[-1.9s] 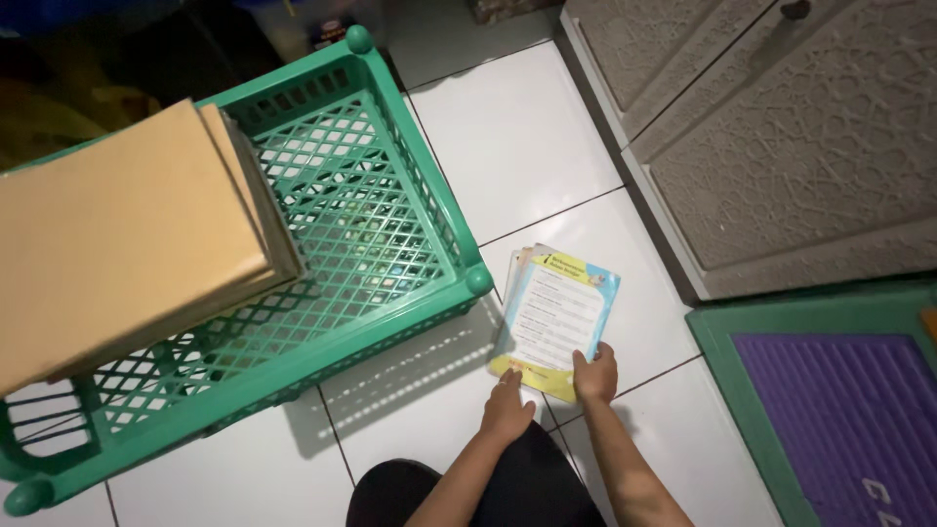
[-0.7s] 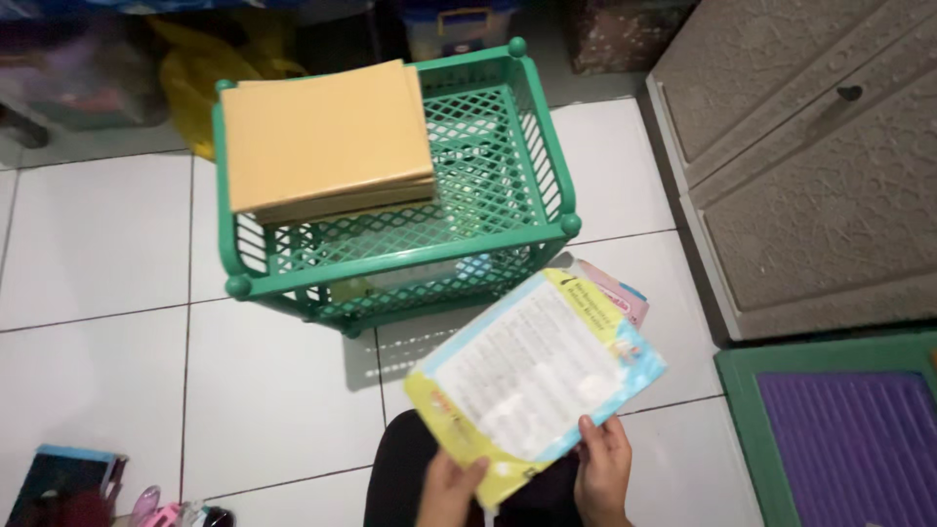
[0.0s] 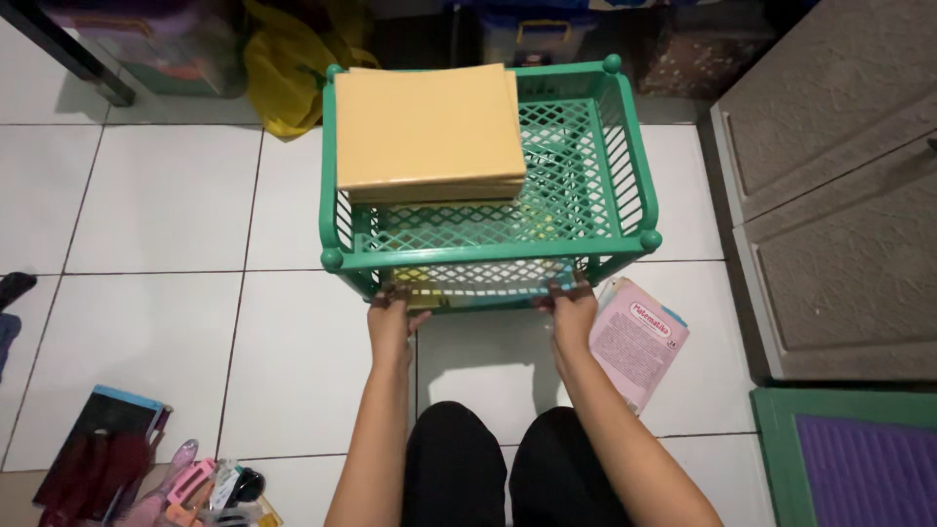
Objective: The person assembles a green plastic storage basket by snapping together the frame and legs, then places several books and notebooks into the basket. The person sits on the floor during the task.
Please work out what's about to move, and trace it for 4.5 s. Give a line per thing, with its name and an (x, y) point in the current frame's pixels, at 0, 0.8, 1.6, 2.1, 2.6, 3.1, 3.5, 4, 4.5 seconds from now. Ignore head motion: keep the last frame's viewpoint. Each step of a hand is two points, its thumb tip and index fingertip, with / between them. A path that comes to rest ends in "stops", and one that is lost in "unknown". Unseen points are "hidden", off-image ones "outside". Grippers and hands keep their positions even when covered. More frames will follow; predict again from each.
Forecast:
pink Matematika textbook: (632, 346) (632, 346) (632, 345) (632, 341) (648, 342) (628, 353) (637, 349) (606, 371) (492, 317)
left hand: (407, 294)/(405, 282) (466, 308)/(442, 276) (596, 427)/(613, 394) (599, 424)/(608, 397) (604, 411)/(601, 394) (571, 414)/(573, 406) (580, 419)/(578, 412) (559, 452)/(562, 431) (432, 366)/(437, 351)
right hand: (550, 284)/(566, 265) (503, 312)/(508, 274) (634, 384)/(658, 391) (637, 376)/(645, 376) (660, 374)/(669, 363) (641, 392)/(655, 391) (646, 376)/(650, 373) (626, 427)/(642, 396) (571, 330)/(582, 307)

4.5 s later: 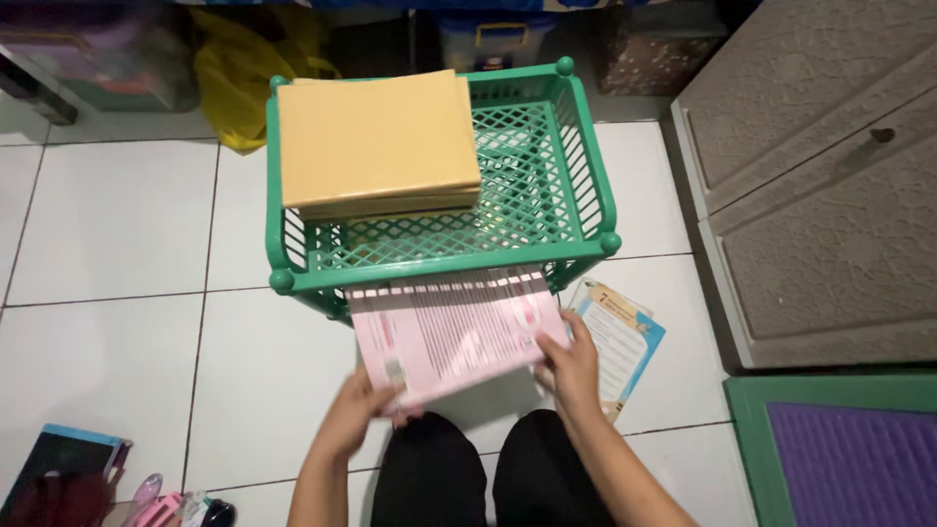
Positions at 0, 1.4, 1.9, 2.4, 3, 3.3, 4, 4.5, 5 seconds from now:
pink Matematika textbook: (458, 331) hidden (431, 288) hidden hidden hidden hidden hidden hidden
tan and blue textbook: (612, 348) (598, 351) (608, 354) (490, 350) (438, 295) (436, 292) (431, 286) stops
white and orange textbook: hidden hidden (611, 297) (611, 297) (611, 297) (611, 297) (602, 321) (614, 359) (487, 348)
left hand: (401, 383)/(406, 368) (519, 402)/(519, 370) (571, 423)/(556, 387) (426, 420)/(422, 388) (405, 312)/(366, 294) (432, 307)/(407, 288) (508, 408)/(514, 377) (567, 424)/(555, 390) (419, 388)/(417, 367)
right hand: (541, 338)/(551, 314) (614, 379)/(619, 382) (600, 408)/(611, 394) (572, 380)/(581, 359) (487, 290)/(488, 298) (526, 332)/(525, 331) (601, 365)/(611, 369) (604, 412)/(607, 391) (564, 362)/(559, 347)

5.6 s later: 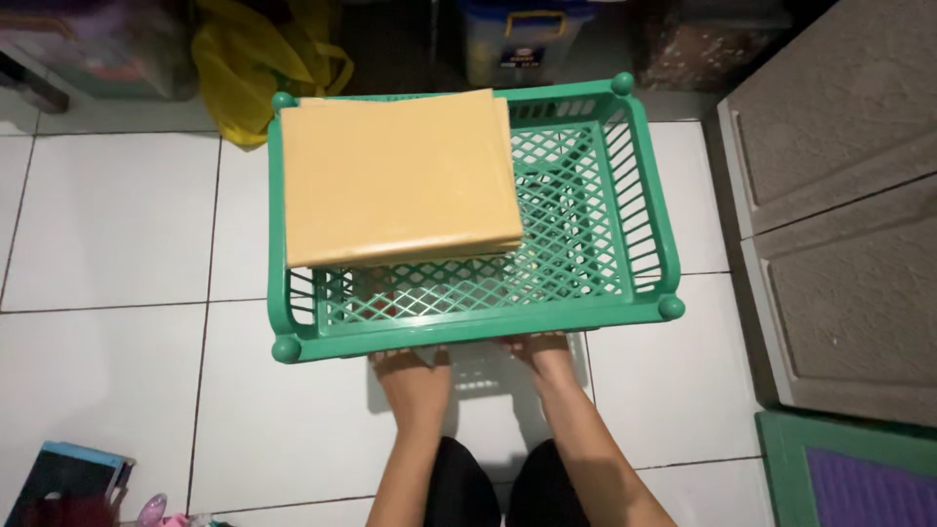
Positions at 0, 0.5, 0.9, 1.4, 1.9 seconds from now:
white and orange textbook: (461, 315) (452, 333) (452, 333) hidden hidden
green plastic tiered basket: (471, 222) (471, 222) (471, 222) (490, 240) (490, 249)
left hand: (433, 347)/(409, 332) (395, 413)/(374, 384) (278, 271)/(236, 244) (320, 252)/(333, 253) (318, 267)/(334, 262)
right hand: (518, 312)/(511, 313) (579, 399)/(569, 392) (675, 232)/(674, 208) (632, 189)/(610, 212) (632, 189)/(604, 211)

